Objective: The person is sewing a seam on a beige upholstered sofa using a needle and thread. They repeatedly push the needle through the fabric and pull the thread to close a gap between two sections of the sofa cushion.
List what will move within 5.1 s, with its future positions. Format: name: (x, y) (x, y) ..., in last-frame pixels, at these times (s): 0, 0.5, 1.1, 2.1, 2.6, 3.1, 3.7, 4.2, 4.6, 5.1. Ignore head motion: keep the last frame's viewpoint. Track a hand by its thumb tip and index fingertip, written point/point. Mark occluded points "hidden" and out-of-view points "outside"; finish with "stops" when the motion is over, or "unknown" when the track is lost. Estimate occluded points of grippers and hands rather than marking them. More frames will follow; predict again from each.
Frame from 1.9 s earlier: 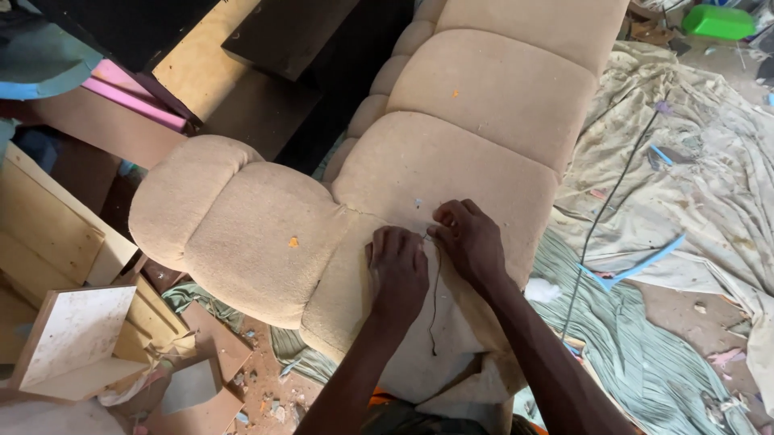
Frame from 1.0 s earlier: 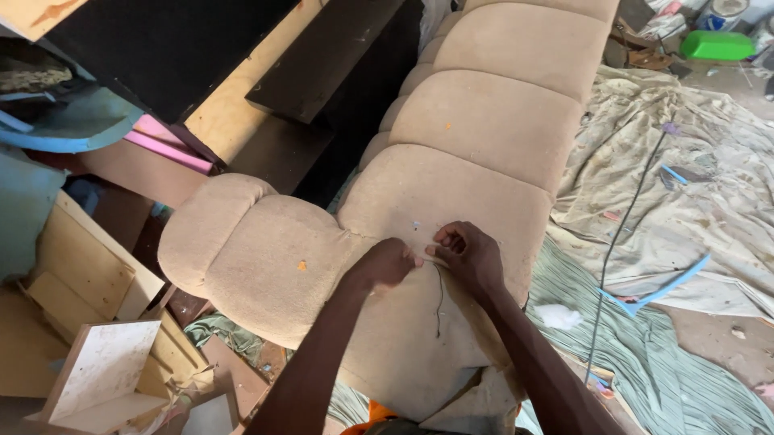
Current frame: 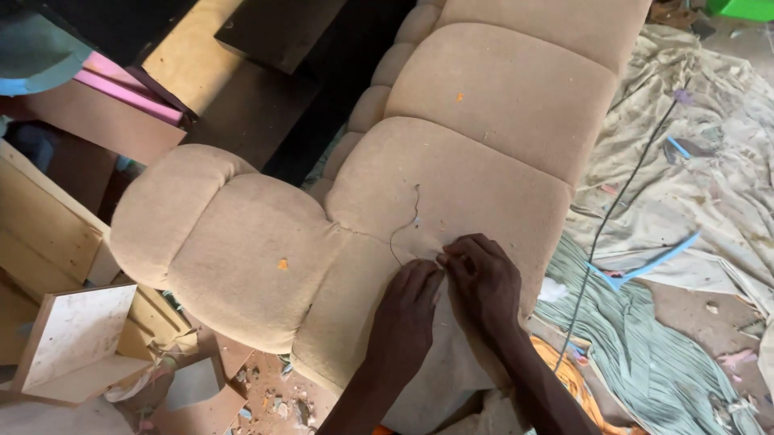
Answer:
needle with dark thread: (394, 234) (396, 230) (400, 241) (399, 270) (384, 287) (409, 272) (458, 232) (448, 231) (456, 205) (462, 217)
left hand: (437, 294)/(445, 275) (440, 291)/(442, 276) (443, 293)/(443, 278) (440, 307)/(445, 292) (409, 325)/(414, 306) (392, 274)/(395, 265) (394, 279)/(393, 277) (418, 292)/(411, 275) (408, 281)/(407, 278) (424, 261)/(412, 260)
right hand: (446, 256)/(446, 256) (445, 250)/(450, 255) (451, 259)/(453, 261) (462, 263)/(471, 254) (455, 299)/(452, 273) (428, 280)/(428, 269) (494, 217)/(494, 207) (429, 275)/(430, 268) (424, 253)/(435, 257) (420, 257)/(434, 255)

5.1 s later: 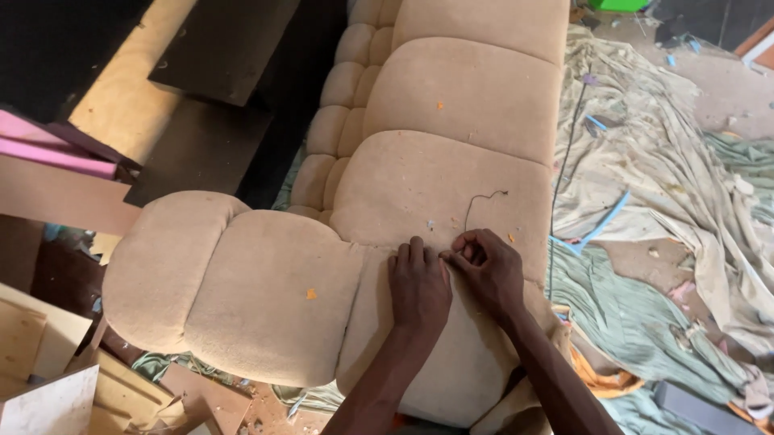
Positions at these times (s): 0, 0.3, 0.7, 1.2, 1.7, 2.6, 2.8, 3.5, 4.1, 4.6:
needle with dark thread: (469, 211) (471, 210) (483, 218) (491, 227) (432, 280) (423, 262) (422, 255) (438, 246) (430, 260) (433, 260)
left hand: (443, 259)/(431, 261) (439, 263)/(433, 263) (445, 273)/(442, 272) (445, 315)/(449, 314) (399, 290)/(401, 285) (421, 281)/(422, 277) (426, 266)/(422, 257) (429, 253)/(424, 246) (426, 262)/(423, 250) (424, 257)/(424, 264)
right hand: (443, 256)/(456, 251) (450, 253)/(461, 254) (456, 251)/(468, 253) (459, 257)/(465, 260) (427, 316)/(434, 322) (428, 247)/(435, 224) (427, 244)/(436, 226) (441, 244)/(437, 225) (450, 239)/(444, 230) (449, 238)/(445, 232)

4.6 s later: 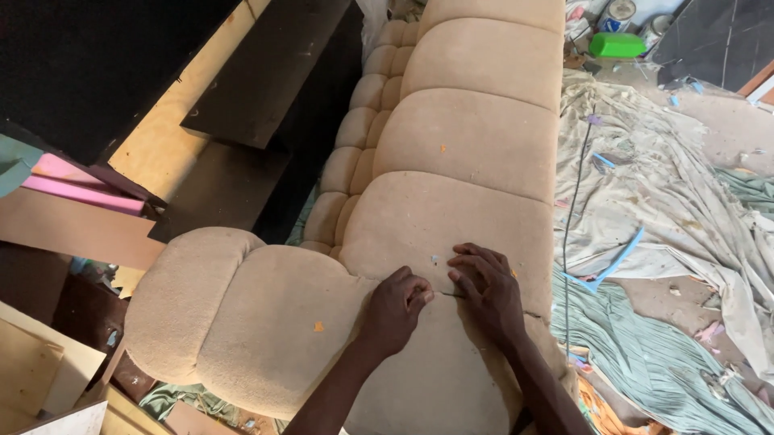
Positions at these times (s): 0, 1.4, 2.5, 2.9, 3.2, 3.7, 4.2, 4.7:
needle with dark thread: (438, 294) (426, 298) (490, 237) (493, 241) (491, 243) (480, 262) (441, 338) (444, 351)
left hand: (429, 290)/(429, 297) (412, 302)/(416, 291) (428, 294)/(417, 296) (427, 288)/(417, 287) (414, 292)/(412, 298) (411, 284)/(411, 281) (414, 306)/(420, 288) (415, 307)/(421, 292)
right hand: (453, 271)/(449, 265) (440, 315)/(437, 315) (432, 262)/(436, 261) (427, 270)/(438, 259) (431, 272)/(439, 265) (420, 291)/(417, 289) (496, 394)/(483, 389) (416, 271)/(435, 244)

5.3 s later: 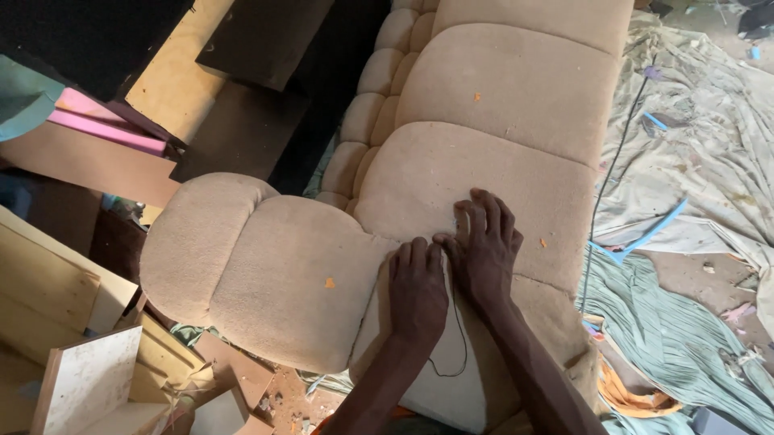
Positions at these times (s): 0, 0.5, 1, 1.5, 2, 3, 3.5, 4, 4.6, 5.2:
needle with dark thread: (461, 326) (462, 326) (462, 326) (461, 332) (458, 322) (459, 362) (435, 362) (419, 245) hidden hidden
left hand: (440, 262)/(436, 252) (443, 258)/(440, 254) (434, 270)/(441, 253) (434, 286)/(441, 261) (433, 279)/(439, 263) (409, 276)/(419, 263) (365, 237)/(371, 237) (373, 236)/(360, 218) (379, 237)/(367, 231) (372, 221)/(368, 220)
right hand: (434, 235)/(461, 209) (436, 232)/(461, 207) (436, 232)/(458, 209) (435, 236)/(453, 209) (436, 238)/(453, 212) (436, 252)/(435, 253) (429, 255)/(429, 259) (423, 243)/(424, 249) (417, 235)/(422, 244) (417, 235)/(419, 244)

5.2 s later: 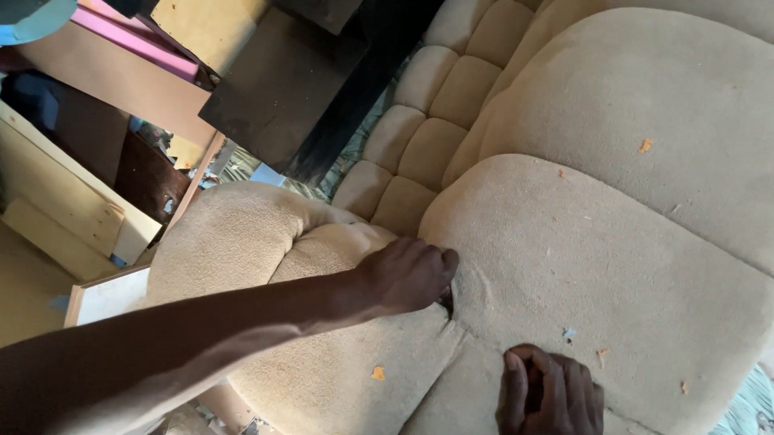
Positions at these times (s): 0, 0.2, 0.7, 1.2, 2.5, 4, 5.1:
needle with dark thread: hidden hidden hidden hidden outside (507, 431) (533, 375)
left hand: (440, 272)/(434, 268) (447, 292)/(432, 273) (438, 302)/(431, 276) (441, 274)/(435, 271) (462, 314)/(453, 314) (454, 324)/(451, 329) (508, 413)/(523, 401)
right hand: (515, 352)/(512, 356) (516, 354)/(517, 356) (517, 350)/(513, 362) (525, 355)/(526, 354) (548, 388)/(538, 370) outside (546, 338)/(559, 337)

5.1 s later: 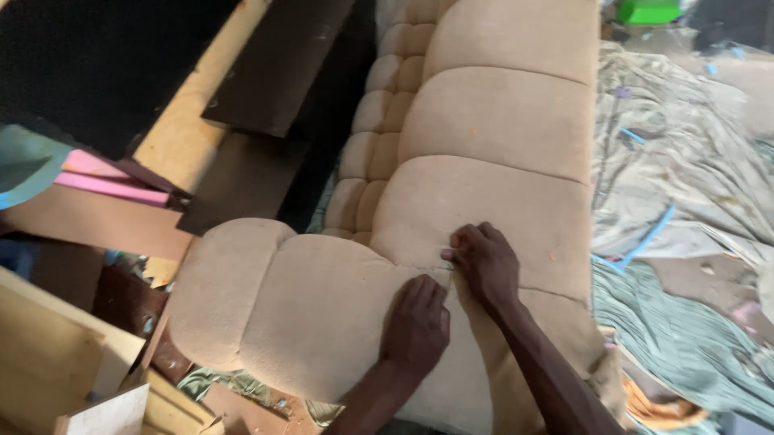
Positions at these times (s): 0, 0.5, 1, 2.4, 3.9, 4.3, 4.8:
needle with dark thread: (444, 275) (446, 278) (447, 287) (435, 338) (419, 296) (415, 327) (416, 336)
left hand: (439, 309)/(444, 296) (439, 312)/(443, 288) (442, 298)/(441, 285) (427, 270)/(423, 277) (405, 359)/(407, 372) (368, 301)/(377, 291) (401, 278)/(399, 277)
right hand: (445, 252)/(454, 251) (446, 252)/(455, 252) (445, 257)/(454, 251) (440, 263)/(444, 248) (425, 337)/(407, 334) (418, 409)/(407, 406) (417, 245)/(428, 226)

